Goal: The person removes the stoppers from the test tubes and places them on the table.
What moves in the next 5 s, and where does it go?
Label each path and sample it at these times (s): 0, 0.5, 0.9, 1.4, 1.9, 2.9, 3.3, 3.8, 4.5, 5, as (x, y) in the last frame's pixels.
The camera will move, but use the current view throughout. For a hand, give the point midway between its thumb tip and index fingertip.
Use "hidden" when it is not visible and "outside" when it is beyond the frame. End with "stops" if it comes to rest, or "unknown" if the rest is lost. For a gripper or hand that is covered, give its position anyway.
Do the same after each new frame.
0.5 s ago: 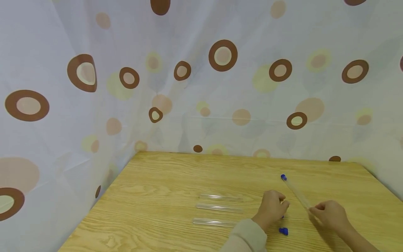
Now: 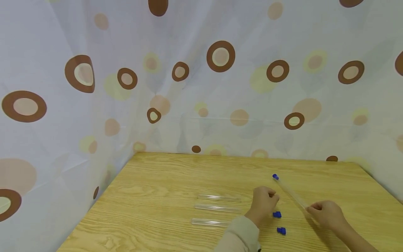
clear test tube: (293, 194) (285, 192) (274, 191) (268, 191) (265, 192) (259, 191) (257, 190) (255, 191) (253, 196) (251, 200)
blue stopper: (275, 176) (265, 174) (253, 174) (248, 173) (245, 173) (245, 168) (245, 165) (253, 164) (264, 171) (269, 181)
left hand: (280, 192) (270, 187) (267, 185) (263, 181) (261, 180) (258, 177) (256, 175) (259, 176) (262, 184) (262, 191)
right hand: (308, 206) (300, 203) (292, 203) (286, 203) (281, 205) (271, 208) (269, 203) (272, 199) (275, 194) (278, 188)

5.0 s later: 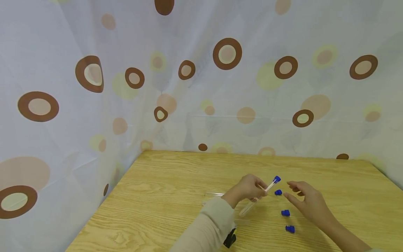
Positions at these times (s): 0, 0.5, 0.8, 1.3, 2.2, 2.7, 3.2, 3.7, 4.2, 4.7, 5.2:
clear test tube: (258, 198) (256, 200) (254, 198) (253, 194) (252, 193) (254, 193) (256, 194) (255, 195) (254, 194) stops
blue stopper: (277, 180) (279, 189) (280, 194) (279, 197) (280, 199) (281, 199) (282, 199) (282, 200) (280, 200) (278, 198) (276, 197)
left hand: (269, 190) (268, 194) (267, 195) (266, 194) (265, 194) (259, 192) (253, 191) (250, 191) (247, 192) (245, 192) (244, 191)
right hand: (286, 186) (285, 189) (282, 193) (279, 196) (278, 199) (278, 199) (280, 199) (280, 200) (279, 200) (277, 197) (275, 196)

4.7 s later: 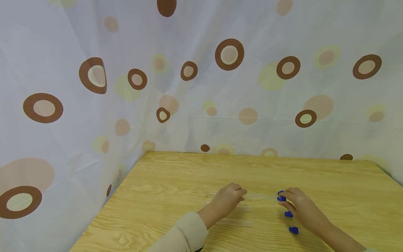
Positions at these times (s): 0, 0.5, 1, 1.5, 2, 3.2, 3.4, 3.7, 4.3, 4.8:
clear test tube: (255, 195) (254, 194) (251, 194) (249, 194) (251, 196) (249, 200) (249, 200) (247, 200) (246, 202) (245, 204)
blue stopper: (281, 199) (279, 198) (277, 197) (275, 199) (277, 200) (276, 205) stops
left hand: (248, 193) (246, 192) (244, 192) (243, 193) (244, 194) (242, 198) (242, 198) (240, 197) stops
right hand: (280, 198) (278, 197) (275, 196) (273, 198) (275, 199) (273, 203) stops

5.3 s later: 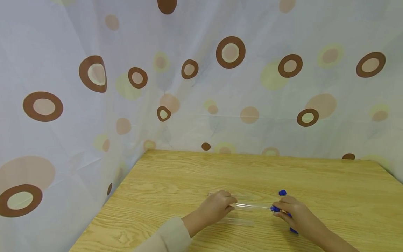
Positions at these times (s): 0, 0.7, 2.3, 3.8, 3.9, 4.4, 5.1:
clear test tube: (246, 206) (247, 210) (243, 230) (238, 239) (237, 239) stops
blue stopper: (275, 209) (280, 213) (291, 236) (297, 247) stops
left hand: (238, 203) (237, 207) (231, 225) (227, 233) stops
right hand: (274, 207) (278, 210) (288, 231) (290, 238) stops

